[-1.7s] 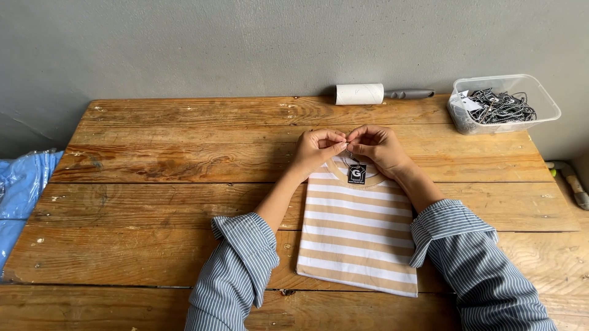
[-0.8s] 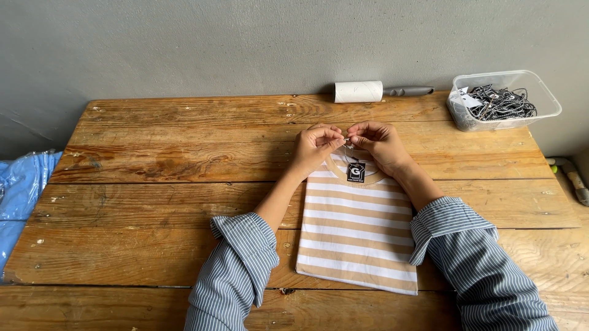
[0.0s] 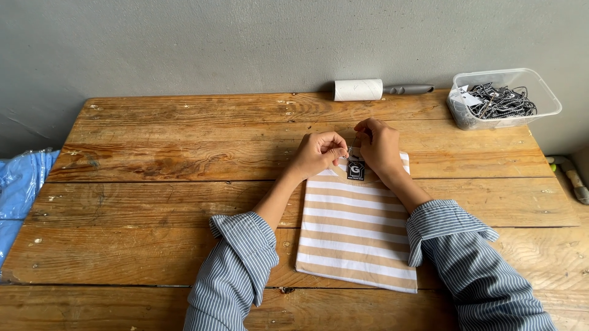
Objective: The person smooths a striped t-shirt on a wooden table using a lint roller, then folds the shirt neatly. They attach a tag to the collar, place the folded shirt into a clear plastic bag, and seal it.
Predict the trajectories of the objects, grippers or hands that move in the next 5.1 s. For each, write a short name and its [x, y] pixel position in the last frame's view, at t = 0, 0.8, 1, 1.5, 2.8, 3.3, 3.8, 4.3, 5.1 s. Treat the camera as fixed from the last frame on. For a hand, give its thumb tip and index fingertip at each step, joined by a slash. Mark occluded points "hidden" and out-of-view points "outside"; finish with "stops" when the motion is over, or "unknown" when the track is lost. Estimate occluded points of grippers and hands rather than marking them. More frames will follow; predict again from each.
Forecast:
clear plastic bag: hidden hidden hidden hidden hidden hidden hidden outside [307, 215]
left hand: [347, 150]/[348, 150] [343, 156]/[357, 145] [345, 153]/[345, 151] [343, 162]/[339, 162] outside outside outside outside [231, 236]/[202, 205]
right hand: [360, 133]/[357, 130] [355, 128]/[349, 123] [365, 127]/[359, 125] [358, 163]/[357, 159] outside outside outside outside [422, 247]/[403, 230]

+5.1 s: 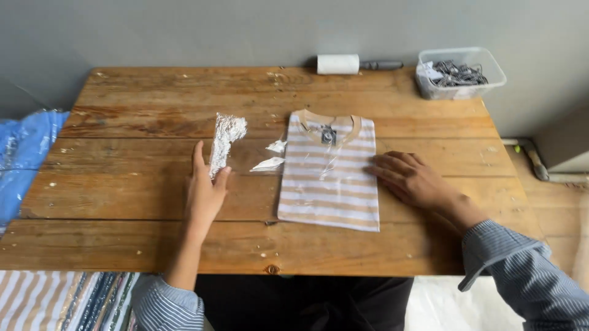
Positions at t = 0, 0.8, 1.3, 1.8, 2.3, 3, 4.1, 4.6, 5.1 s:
beige and white striped t-shirt: [329, 172] [387, 194] [370, 185] [376, 195] [411, 172] [357, 184] [372, 143] [399, 152] [364, 175]
black hang tag with string: [329, 136] hidden hidden hidden hidden hidden hidden hidden [388, 200]
clear plastic bag: [290, 156] [268, 125] [268, 121] [269, 119] [263, 121] [268, 119] [394, 111] [390, 129] [364, 161]
left hand: [226, 168]/[202, 142] [295, 183]/[295, 152] [298, 177]/[293, 157] [288, 162]/[292, 159] [289, 170]/[297, 156] [285, 157]/[296, 135] [335, 139]/[326, 115] [325, 150]/[319, 144] [323, 158]/[322, 157]
right hand: [382, 182]/[367, 168] [389, 183]/[383, 187] [358, 170]/[355, 163] [364, 188]/[364, 180] [408, 152]/[398, 156] [347, 162]/[360, 175] [383, 165]/[385, 144] [387, 167]/[374, 142] [363, 158]/[364, 144]

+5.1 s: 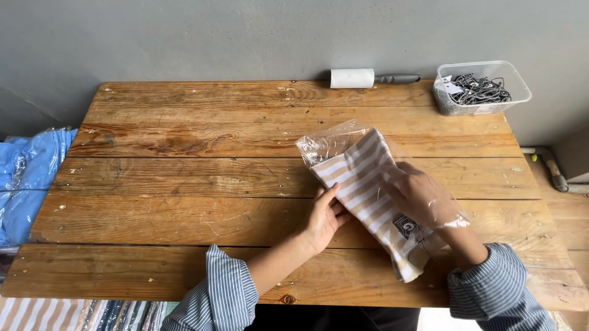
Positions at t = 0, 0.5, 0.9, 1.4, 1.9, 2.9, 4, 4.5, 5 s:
beige and white striped t-shirt: [379, 198] [384, 195] [385, 194] [390, 190] [382, 181] [408, 205] [345, 232] stops
black hang tag with string: [405, 225] hidden hidden hidden hidden [440, 228] hidden hidden hidden
clear plastic bag: [382, 188] [384, 186] [396, 189] [392, 192] [385, 187] [426, 214] [345, 231] [346, 223] [347, 222]
left hand: [339, 185]/[337, 181] [340, 181]/[339, 167] [387, 223]/[353, 180] [334, 188]/[313, 174] [343, 206]/[310, 179] [422, 263]/[438, 250] [305, 146]/[305, 146] [301, 149]/[303, 153] [302, 173]/[299, 172]
right hand: [381, 186]/[381, 169] [381, 198]/[383, 198] [382, 173]/[387, 190] [377, 186]/[376, 172] [350, 212]/[342, 178] [538, 278]/[562, 245] [379, 151]/[379, 146] [392, 153]/[390, 156] [393, 176]/[382, 177]

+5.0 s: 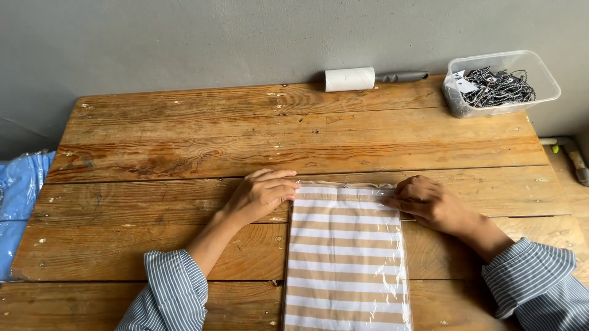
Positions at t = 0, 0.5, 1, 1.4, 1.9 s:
beige and white striped t-shirt: [346, 257] [347, 259] [367, 249] [404, 221] [381, 231]
black hang tag with string: hidden hidden hidden [359, 240] [345, 237]
clear plastic bag: [346, 257] [347, 259] [368, 254] [407, 233] [381, 241]
left hand: [295, 198]/[291, 197] [298, 196]/[289, 199] [325, 195]/[327, 189] [317, 180]/[323, 176] [347, 298]/[345, 215]
right hand: [398, 204]/[384, 205] [398, 216]/[397, 217] [421, 197]/[416, 181] outside/[352, 319] [424, 256]/[419, 210]

